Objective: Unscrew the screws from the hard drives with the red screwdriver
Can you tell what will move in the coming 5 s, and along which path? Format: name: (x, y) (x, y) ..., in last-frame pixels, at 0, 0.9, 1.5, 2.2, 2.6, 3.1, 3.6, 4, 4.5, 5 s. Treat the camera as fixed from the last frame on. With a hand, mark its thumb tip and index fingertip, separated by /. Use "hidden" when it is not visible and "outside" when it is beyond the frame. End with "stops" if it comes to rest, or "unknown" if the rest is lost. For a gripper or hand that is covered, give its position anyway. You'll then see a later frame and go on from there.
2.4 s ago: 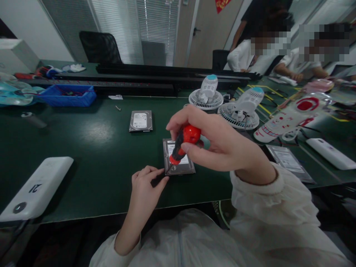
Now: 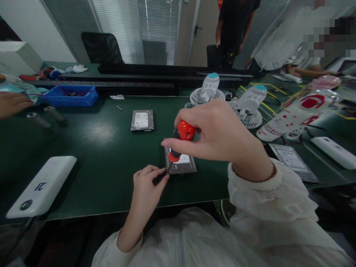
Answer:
red and black screwdriver: (179, 142) (179, 142) (172, 144) (172, 148) (171, 148) (173, 145) (179, 144) (178, 141) stops
right hand: (161, 141)/(181, 135) (163, 142)/(164, 124) (158, 147)/(160, 129) (168, 147)/(152, 132) (166, 150)/(155, 133) (174, 143)/(162, 131) (173, 145)/(160, 130) (167, 141)/(166, 132) (168, 139)/(165, 131) (163, 145)/(167, 134)

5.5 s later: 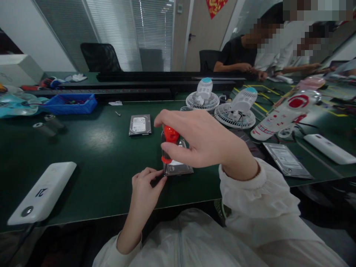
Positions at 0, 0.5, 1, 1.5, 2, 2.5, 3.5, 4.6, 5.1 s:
red and black screwdriver: (168, 142) (165, 147) (165, 145) (163, 146) stops
right hand: (160, 143)/(161, 134) (146, 155)/(152, 137) (159, 146)/(154, 134) (154, 149)/(151, 141) (155, 145)/(150, 131) (144, 153)/(152, 136) (151, 151)/(153, 138) (152, 145)/(149, 134) (153, 149)/(149, 138)

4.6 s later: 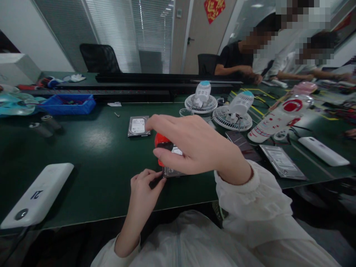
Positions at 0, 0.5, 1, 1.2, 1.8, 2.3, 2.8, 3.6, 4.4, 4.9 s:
red and black screwdriver: (162, 146) (162, 147) (164, 146) (165, 145) (165, 149) (166, 149) (165, 148) (163, 148) (168, 149) (170, 145)
right hand: (153, 147)/(149, 136) (154, 150)/(150, 139) (150, 146)/(150, 136) (150, 144)/(147, 134) (162, 150)/(152, 144) (161, 150)/(152, 138) (159, 149)/(151, 138) (150, 154)/(150, 139) (153, 154)/(166, 143) (147, 147)/(163, 130)

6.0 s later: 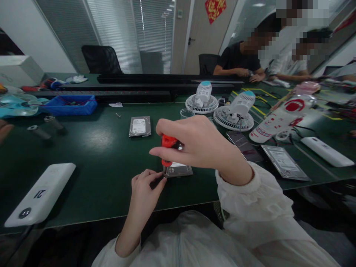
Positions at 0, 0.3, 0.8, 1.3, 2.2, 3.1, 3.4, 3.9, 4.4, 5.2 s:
right hand: (151, 148)/(160, 140) (164, 146)/(156, 138) (163, 150)/(149, 140) (165, 153)/(158, 145) (162, 147)/(146, 135) (157, 157)/(153, 137) (151, 155)/(171, 144) (156, 149)/(153, 138) (148, 144)/(165, 136) (169, 149)/(154, 141)

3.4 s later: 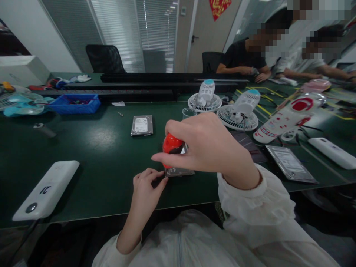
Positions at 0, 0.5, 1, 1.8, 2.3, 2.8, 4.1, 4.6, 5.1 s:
red and black screwdriver: (171, 150) (169, 146) (173, 145) (170, 150) (170, 147) (168, 148) (208, 130) (210, 155) (204, 159)
right hand: (151, 154)/(172, 143) (156, 148)/(154, 137) (149, 143)/(166, 135) (170, 149)/(155, 140) (154, 153)/(159, 136) (155, 151)/(159, 143) (206, 135)/(224, 134) (213, 160)/(222, 170) (204, 166)/(206, 165)

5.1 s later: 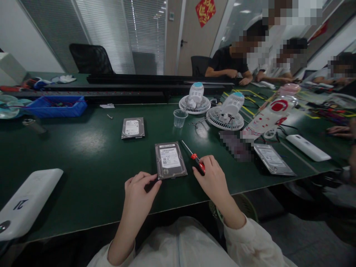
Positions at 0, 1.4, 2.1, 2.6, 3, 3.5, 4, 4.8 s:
right hand: (197, 166)/(198, 165) (185, 129)/(187, 122) unknown

